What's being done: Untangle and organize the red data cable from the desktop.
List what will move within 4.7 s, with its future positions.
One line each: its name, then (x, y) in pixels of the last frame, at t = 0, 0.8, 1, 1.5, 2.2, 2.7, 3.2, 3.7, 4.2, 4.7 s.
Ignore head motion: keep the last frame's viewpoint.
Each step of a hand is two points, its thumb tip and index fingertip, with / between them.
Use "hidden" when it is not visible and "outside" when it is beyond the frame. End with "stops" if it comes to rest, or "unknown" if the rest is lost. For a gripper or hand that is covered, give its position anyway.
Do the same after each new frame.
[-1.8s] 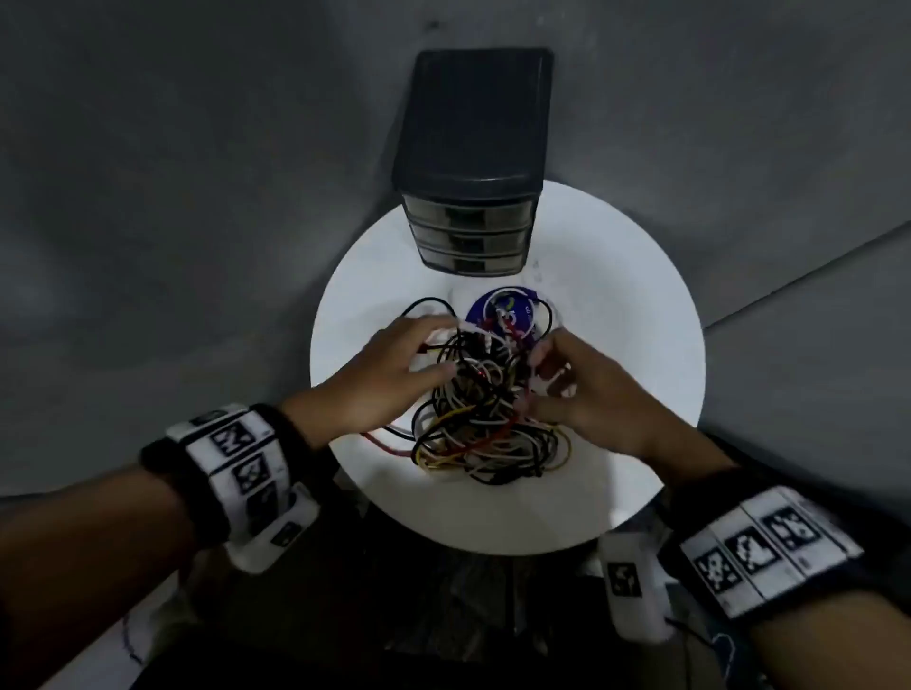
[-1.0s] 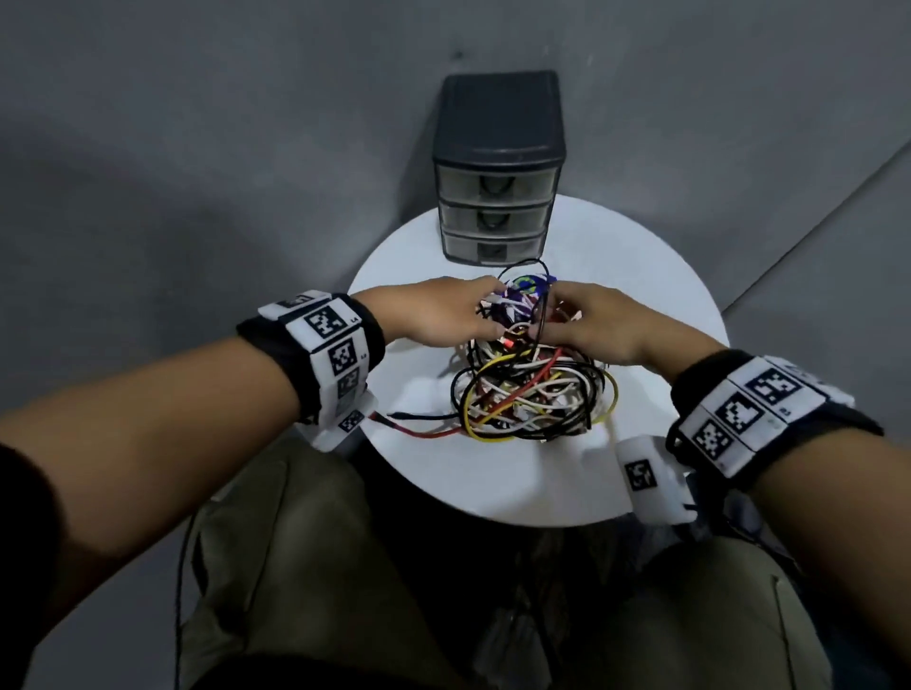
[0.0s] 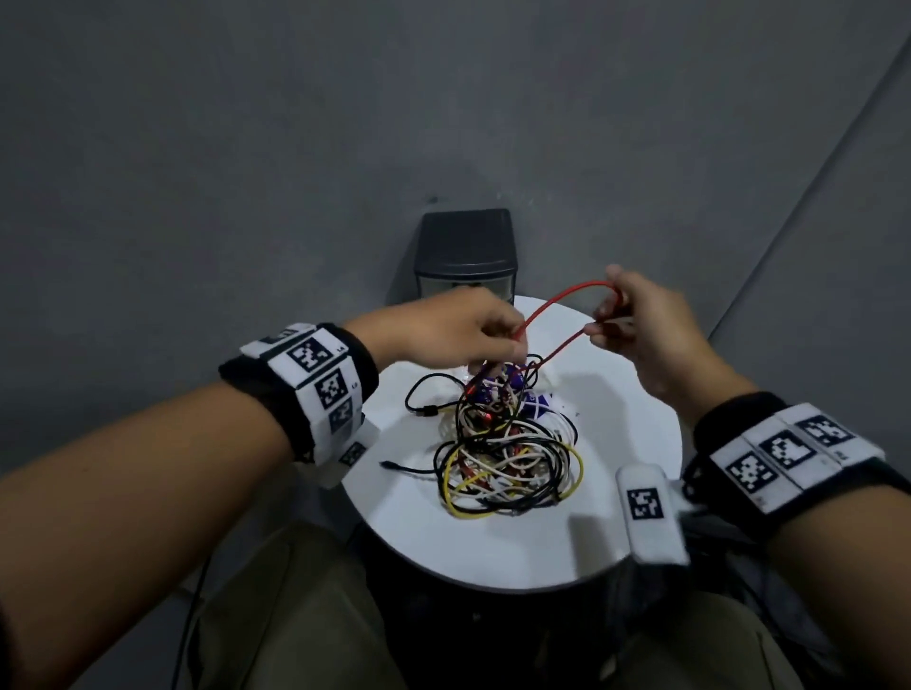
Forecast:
red data cable: (567, 296) (586, 420) (582, 423) (542, 292) (532, 248) (528, 252) (518, 309) (529, 325) (548, 372) (540, 285)
left hand: (523, 352)/(512, 364) (509, 371)/(511, 381) (510, 361)/(500, 370) (495, 294)/(490, 309) (482, 271)/(483, 291) (466, 307)/(467, 326) (466, 354)/(465, 367) (478, 370)/(480, 379) (545, 373)/(550, 331) (514, 377)/(513, 362)
right hand: (609, 279)/(603, 300) (565, 385)/(554, 382) (554, 360)/(528, 325) (533, 358)/(538, 345) (561, 299)/(553, 313) (546, 243)/(523, 239) (562, 334)/(564, 304) (545, 422)/(544, 421) (533, 372)/(529, 367) (547, 285)/(534, 281)

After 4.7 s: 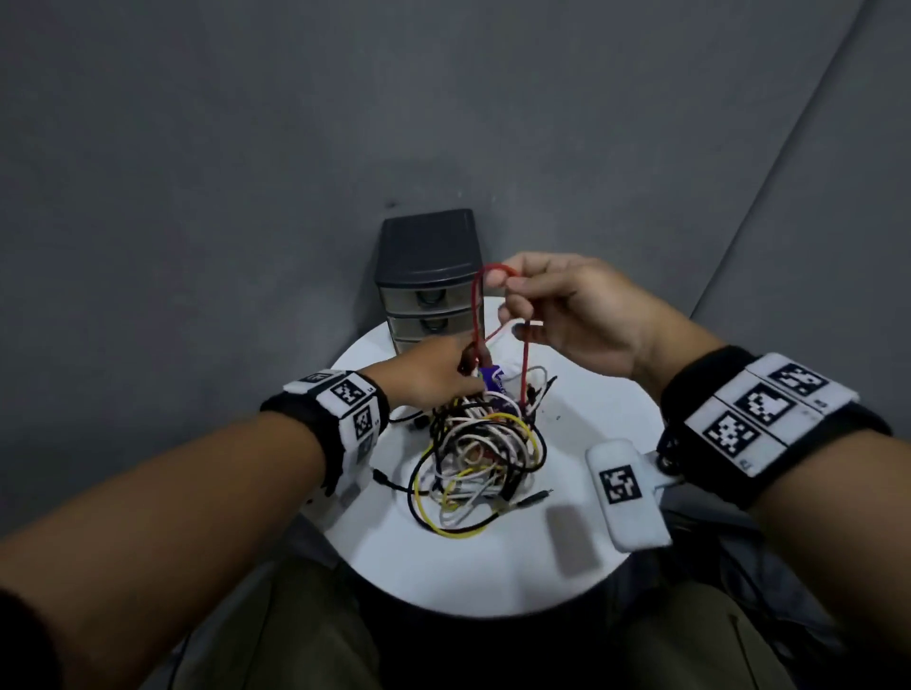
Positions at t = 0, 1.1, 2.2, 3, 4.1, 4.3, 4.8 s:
red data cable: (498, 292) (542, 244) (592, 344) stops
tangled bundle of black, white and yellow cables: (477, 455) (508, 449) (511, 451) (492, 458) (475, 454) (473, 450) (479, 448)
left hand: (487, 385)/(486, 369) (491, 269)/(497, 180) (488, 431)/(488, 418) (514, 403)/(499, 436) (483, 419)/(468, 417) (476, 417)/(452, 419) (484, 414)/(470, 417)
right hand: (509, 288)/(494, 286) (553, 308)/(550, 309) (596, 454)/(599, 454) (533, 414)/(526, 417) (500, 430)/(519, 429) (508, 417)/(519, 422) (517, 391)/(502, 389)

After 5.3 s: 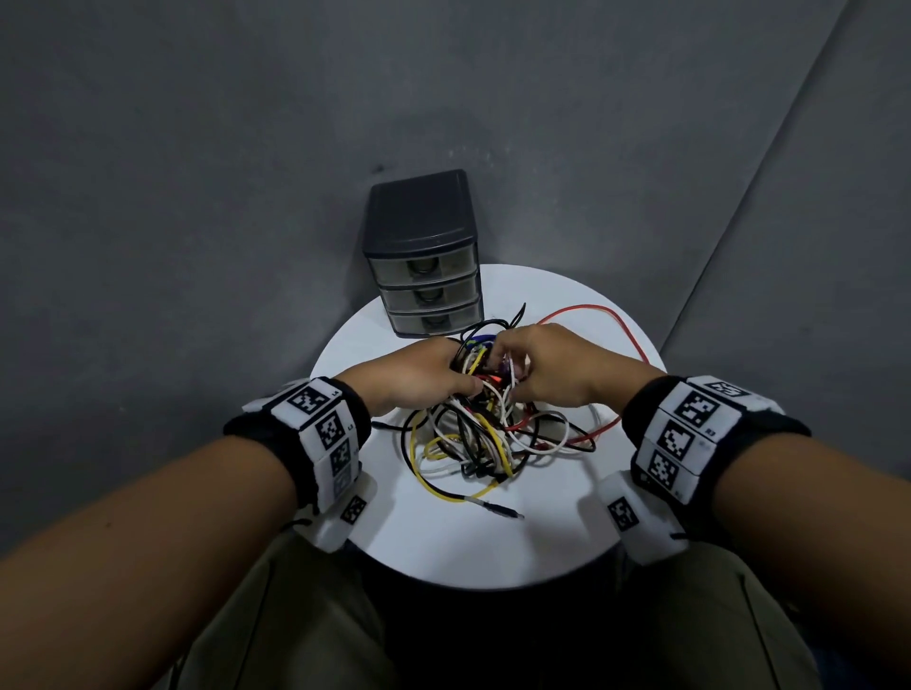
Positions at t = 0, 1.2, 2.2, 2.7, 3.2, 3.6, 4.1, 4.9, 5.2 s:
red data cable: (605, 313) (616, 324) (589, 322) (577, 396) (578, 338) (576, 332) (581, 329) (584, 327) (577, 322)
left hand: (482, 385)/(474, 389) (461, 375)/(454, 386) (466, 391)/(462, 389) (475, 383)/(464, 357) (470, 381)/(460, 348) (458, 385)/(456, 355) (485, 393)/(471, 395) (484, 407)/(468, 416) (484, 396)/(452, 405)
right hand: (515, 394)/(494, 370) (506, 357)/(514, 363) (482, 363)/(495, 362) (515, 350)/(521, 370) (503, 370)/(482, 379) (480, 396)/(466, 390) (497, 391)/(493, 385) (491, 397)/(500, 388) (510, 339)/(519, 366)

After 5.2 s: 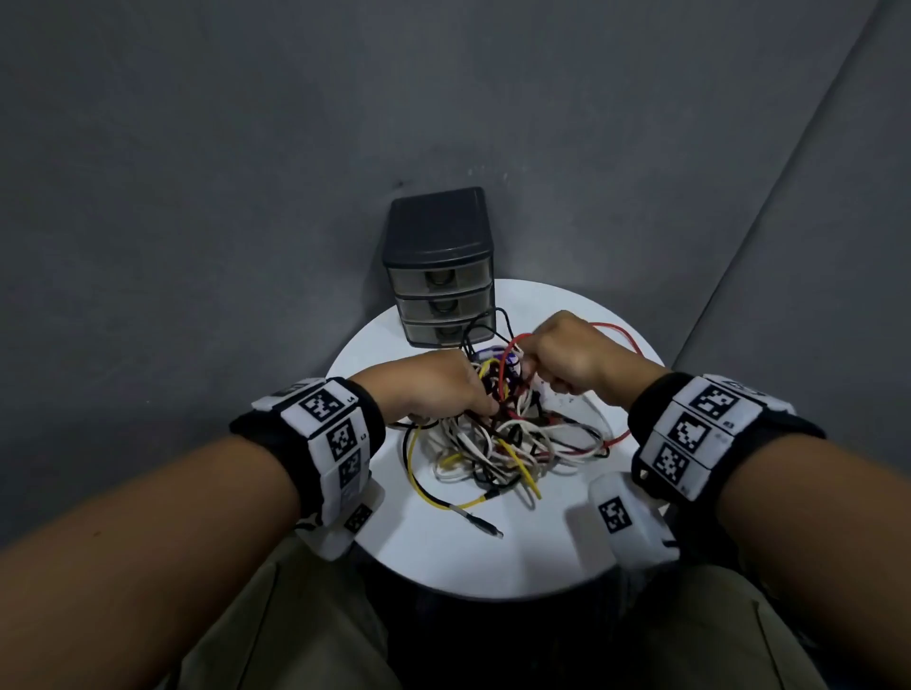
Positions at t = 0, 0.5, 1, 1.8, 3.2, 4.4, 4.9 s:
red data cable: (591, 334) (603, 336) (548, 340) (550, 328) (596, 367) stops
tangled bundle of black, white and yellow cables: (487, 434) (495, 445) (493, 438) (493, 436) (481, 448) (473, 452) (467, 455)
left hand: (496, 405)/(465, 412) (497, 408)/(488, 422) (496, 416)/(489, 425) (510, 301)/(523, 278) (509, 418)/(473, 413) (490, 440)/(493, 432) (504, 451)/(461, 446)
right hand: (523, 350)/(531, 377) (497, 395)/(499, 393) (556, 321)/(555, 325) (549, 326)/(544, 340) (517, 441)/(523, 441) (522, 465)/(525, 472) (500, 457)/(505, 450)

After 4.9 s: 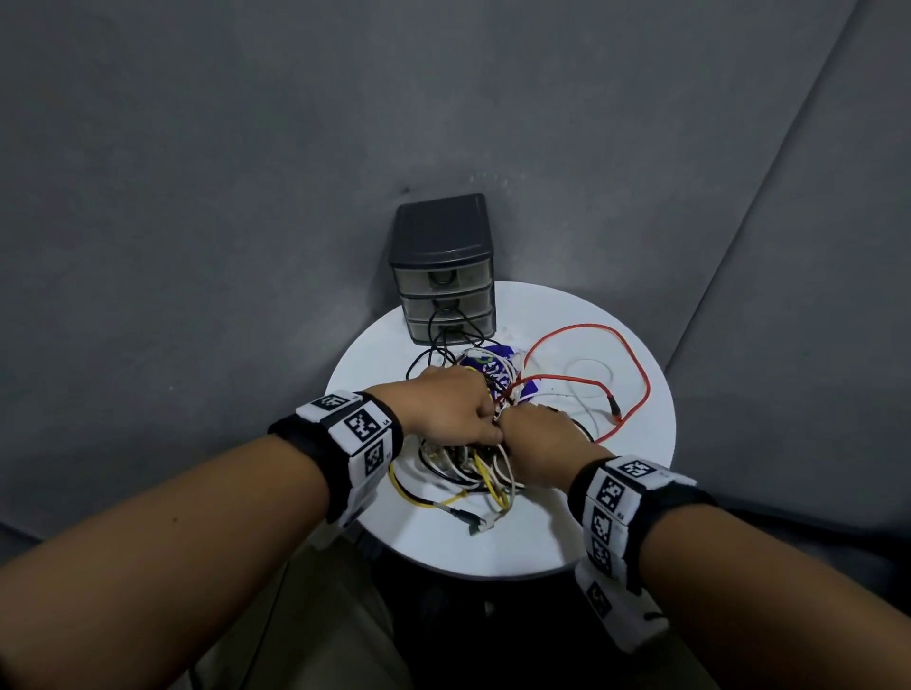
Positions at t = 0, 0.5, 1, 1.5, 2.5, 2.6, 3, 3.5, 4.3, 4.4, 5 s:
red data cable: (587, 363) (536, 344) (543, 266) (531, 256) (541, 243) (529, 245) (506, 215) (485, 188) (556, 217) (544, 262) (522, 301)
tangled bundle of black, white and yellow cables: (467, 441) (467, 423) (468, 419) (468, 415) (475, 420) stops
left hand: (502, 437)/(462, 434) (493, 437)/(487, 411) (517, 391)/(499, 369) (488, 372)/(466, 382) (545, 295)/(531, 264) (550, 277)/(542, 274) (465, 165)/(457, 202) (485, 236)/(489, 242) (485, 206)/(472, 237) (479, 191)/(475, 223) (486, 221)/(485, 263)
right hand: (498, 446)/(503, 439) (527, 312)/(529, 328) (568, 183)/(572, 192) (546, 160)/(537, 179) (565, 122)/(543, 138) (543, 151)/(512, 158) (512, 307)/(506, 319) (488, 209)/(500, 290) (668, 176)/(640, 182) (616, 239)/(597, 264) (543, 220)/(544, 258)

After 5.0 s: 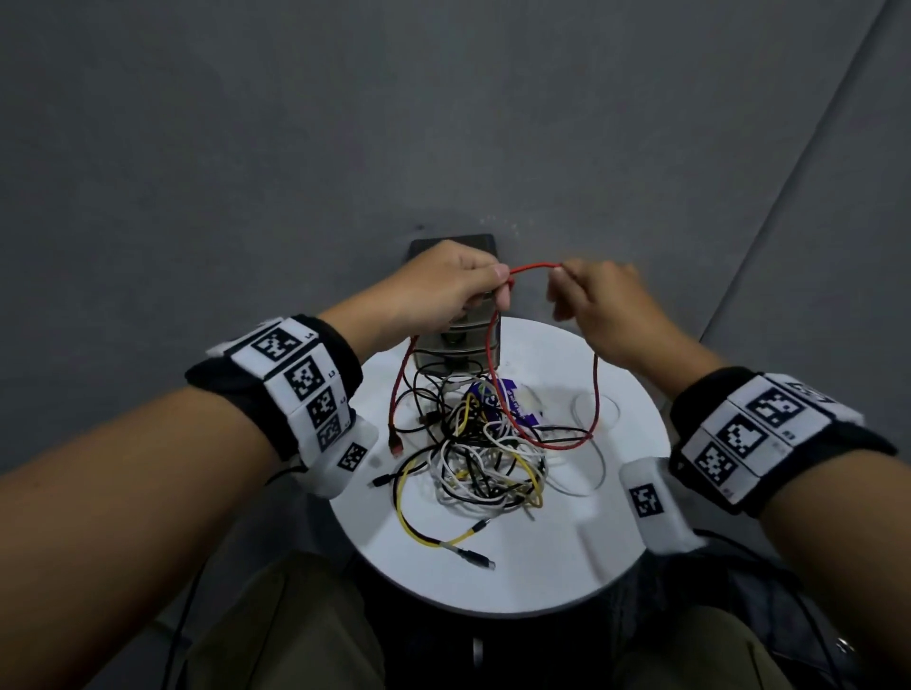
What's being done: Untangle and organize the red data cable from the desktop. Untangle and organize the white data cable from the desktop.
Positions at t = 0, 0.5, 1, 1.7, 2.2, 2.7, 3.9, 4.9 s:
red data cable: (534, 341) (551, 350) (547, 340) (559, 292) (499, 311) (580, 291) (514, 353) (514, 353)
tangled bundle of black, white and yellow cables: (477, 458) (477, 458) (477, 458) (477, 458) (477, 458) (477, 458) (473, 478) (472, 478)
white data cable: (584, 472) (584, 472) (584, 472) (584, 472) (584, 472) (584, 472) (582, 490) (602, 437)
left hand: (504, 266)/(501, 305) (515, 276)/(513, 300) (496, 255)/(505, 288) (550, 273)/(549, 294) (495, 282)/(510, 292) (506, 353)/(500, 338) (481, 422)/(495, 378) (468, 494)/(467, 461)
right hand: (555, 267)/(554, 302) (515, 292)/(508, 294) (537, 297)/(541, 318) (558, 254)/(555, 266) (485, 300)/(514, 281) (593, 327)/(580, 312) (580, 448)/(563, 439) (593, 396)/(596, 399)

